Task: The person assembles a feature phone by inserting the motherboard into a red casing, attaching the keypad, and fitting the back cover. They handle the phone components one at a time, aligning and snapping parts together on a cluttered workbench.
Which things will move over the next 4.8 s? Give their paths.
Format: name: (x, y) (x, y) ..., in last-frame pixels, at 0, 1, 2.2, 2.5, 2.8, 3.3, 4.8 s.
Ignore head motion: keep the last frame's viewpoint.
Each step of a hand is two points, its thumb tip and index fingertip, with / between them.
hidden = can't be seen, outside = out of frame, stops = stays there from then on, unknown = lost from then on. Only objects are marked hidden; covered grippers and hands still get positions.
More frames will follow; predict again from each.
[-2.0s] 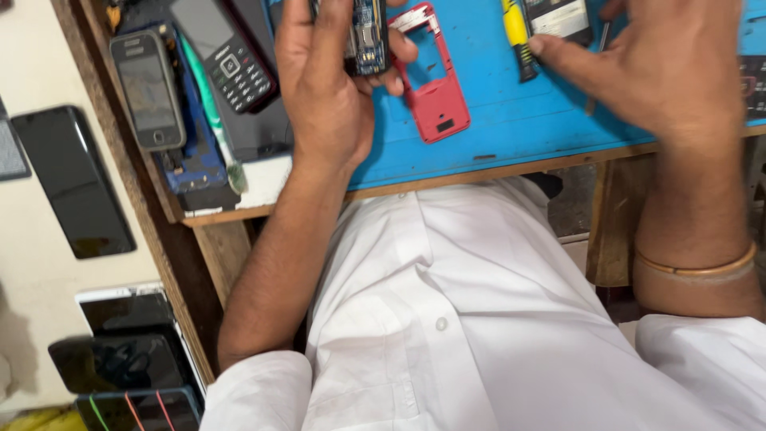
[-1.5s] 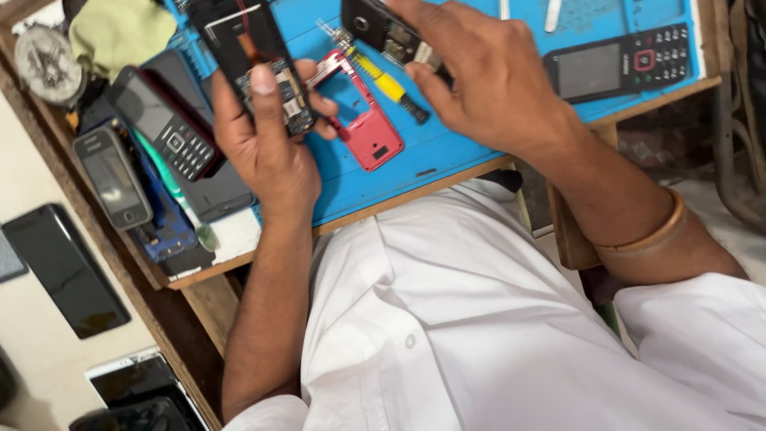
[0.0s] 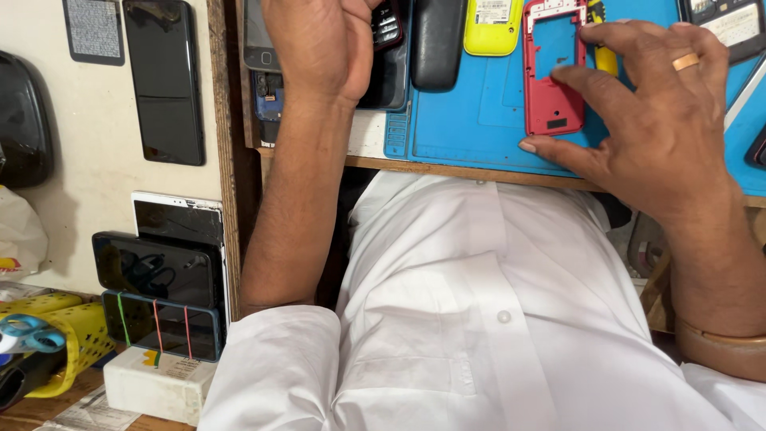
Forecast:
red phone casing: (555, 67) (603, 37) (588, 23) (584, 30) outside outside (569, 15)
phone motherboard with screen: hidden (434, 9) (503, 5) outside outside (591, 8) outside
black front cover with keypad: hidden (434, 15) (501, 10) outside outside (572, 15) (533, 23)
right hand: (535, 146)/(574, 82) (603, 126)/(636, 98) (600, 109)/(630, 77) (593, 106)/(628, 67) (652, 69)/(710, 35) (590, 68)/(656, 42) (550, 96)/outside

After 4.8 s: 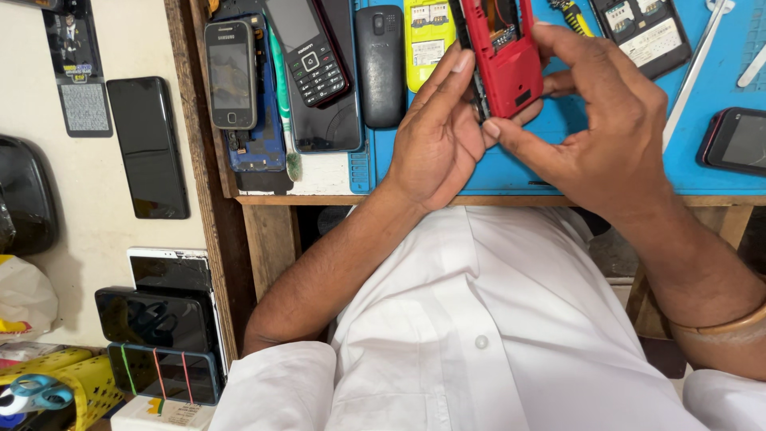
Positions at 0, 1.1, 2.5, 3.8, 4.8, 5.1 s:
red phone casing: (503, 46) (506, 56) (569, 133) (574, 92) (570, 107) (552, 92)
phone motherboard with screen: (500, 24) (506, 46) hidden hidden hidden hidden
black front cover with keypad: (469, 57) hidden (563, 115) (575, 75) (560, 84) (556, 90)
left hand: (455, 64)/(490, 39) (494, 80)/(515, 46) (513, 146)/(557, 91) (550, 131)/(553, 83) (524, 146)/(527, 79) (519, 141)/(533, 89)
right hand: (490, 124)/(544, 29) (506, 124)/(560, 28) (580, 142)/(608, 81) (620, 63)/(618, 71) (593, 105)/(607, 46) (589, 111)/(601, 43)

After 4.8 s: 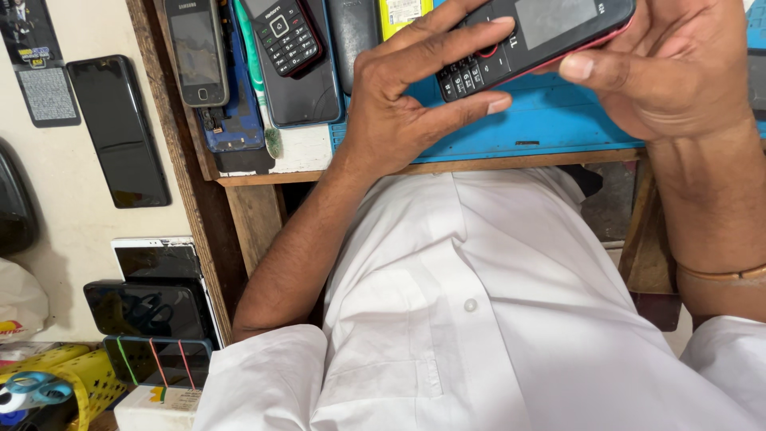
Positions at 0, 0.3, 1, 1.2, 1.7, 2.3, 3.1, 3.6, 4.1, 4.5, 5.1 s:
red phone casing: (545, 62) (525, 48) (484, 17) (486, 19) (518, 27) (520, 76) (540, 64) (565, 73) (558, 97) (555, 90) (540, 57)
black front cover with keypad: (533, 38) (529, 45) (511, 36) (515, 37) (526, 45) (514, 50) (527, 44) (556, 59) (539, 87) (539, 79) (517, 47)
left hand: (501, 110)/(497, 35) (496, 105)/(504, 46) (472, 59)/(465, 23) (478, 66)/(472, 13) (491, 80)/(488, 21) (450, 27)/(471, 24) (460, 30)/(489, 42) (519, 119)/(513, 59) (529, 137)/(524, 76) (510, 116)/(516, 74) (500, 84)/(501, 43)
right hand: (569, 58)/outside (565, 66)/outside (584, 26)/(609, 53) (602, 21)/(595, 29) (617, 29)/(602, 21) (547, 79)/(572, 47) (552, 95)/(572, 60) (589, 81)/(590, 49) (551, 111)/(563, 69) (541, 105)/(567, 68) (562, 73)/(592, 54)

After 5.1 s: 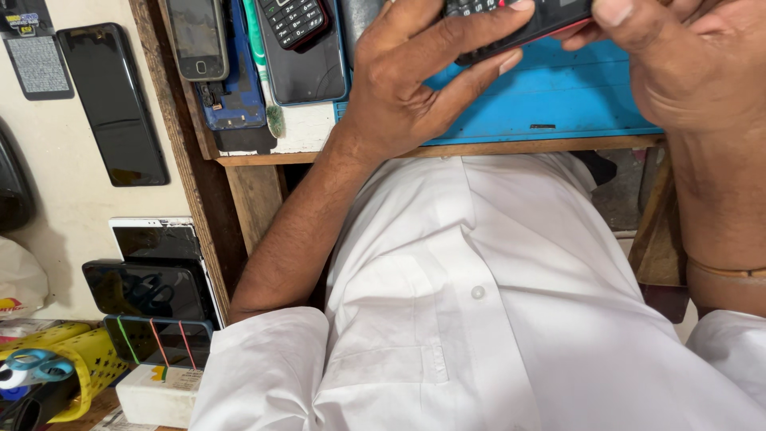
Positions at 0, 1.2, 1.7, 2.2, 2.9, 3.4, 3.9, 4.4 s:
red phone casing: (557, 32) hidden hidden (508, 9) (563, 29) (526, 65) (542, 53) (567, 33)
black front cover with keypad: (533, 22) (517, 10) (526, 17) (543, 39) (551, 55) (524, 32) (524, 29) (563, 17)
left hand: (513, 62)/(517, 15) (460, 21)/outside (480, 41)/outside (493, 43)/outside (511, 61)/(515, 19) outside/(474, 30) (470, 1)/(493, 18) (512, 71)/(514, 18)
right hand: (579, 51)/(612, 30) (591, 17)/(596, 25) (617, 15)/(615, 16) (660, 11)/(649, 1) (609, 47)/(603, 18) (566, 72)/(597, 21) (547, 82)/(573, 28) (569, 69)/(605, 11)

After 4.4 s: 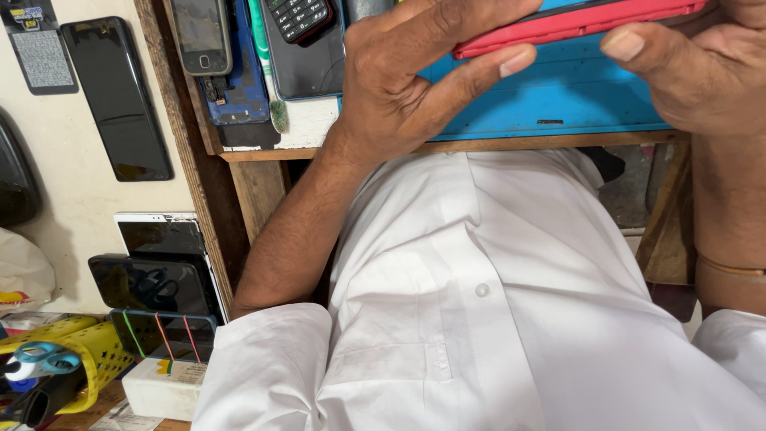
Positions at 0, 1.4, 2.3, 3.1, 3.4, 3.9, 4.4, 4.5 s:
red phone casing: (578, 24) (554, 30) (554, 12) (549, 9) (558, 32) (575, 45) (570, 32) (573, 32)
black front cover with keypad: (574, 7) hidden hidden hidden (562, 13) (556, 45) (526, 21) (532, 18)
left hand: (520, 64)/(524, 8) outside/(500, 22) (502, 75)/(534, 11) (523, 39)/outside (511, 52)/(522, 13) (545, 112)/(536, 48) (554, 66)/outside (551, 56)/outside
right hand: (580, 62)/(619, 1) (585, 66)/(605, 29) (605, 24)/(623, 26) (604, 24)/(612, 13) (585, 59)/(599, 23) (624, 2)/(641, 14) outside outside

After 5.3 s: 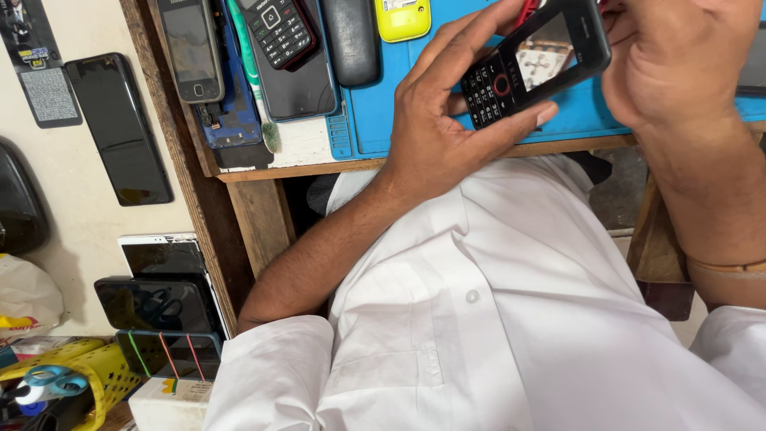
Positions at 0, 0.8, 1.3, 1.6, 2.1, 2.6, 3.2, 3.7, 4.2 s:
red phone casing: (529, 12) (560, 45) (540, 58) (534, 61) (517, 46) (517, 42) (519, 47) (523, 40) (551, 27)
phone motherboard with screen: hidden (563, 48) (545, 70) (536, 67) (544, 67) (541, 68) (548, 63) (546, 59) (554, 54)
black front cover with keypad: (534, 63) (488, 39) hidden hidden hidden (459, 28) stops
left hand: (544, 118)/(507, 14) (499, 54)/outside (525, 61)/(522, 12) (514, 55)/(514, 21) (524, 68)/(514, 10) (526, 70)/(517, 8) (524, 64)/(520, 10) (527, 71)/(520, 11) (524, 72)/outside
right hand: outside/(611, 2) outside/(630, 4) outside/(591, 6) outside/(594, 15) (617, 15)/(612, 39) (597, 21)/(599, 41) (589, 26)/(590, 40) (585, 42)/(585, 51) (598, 45)/(608, 41)

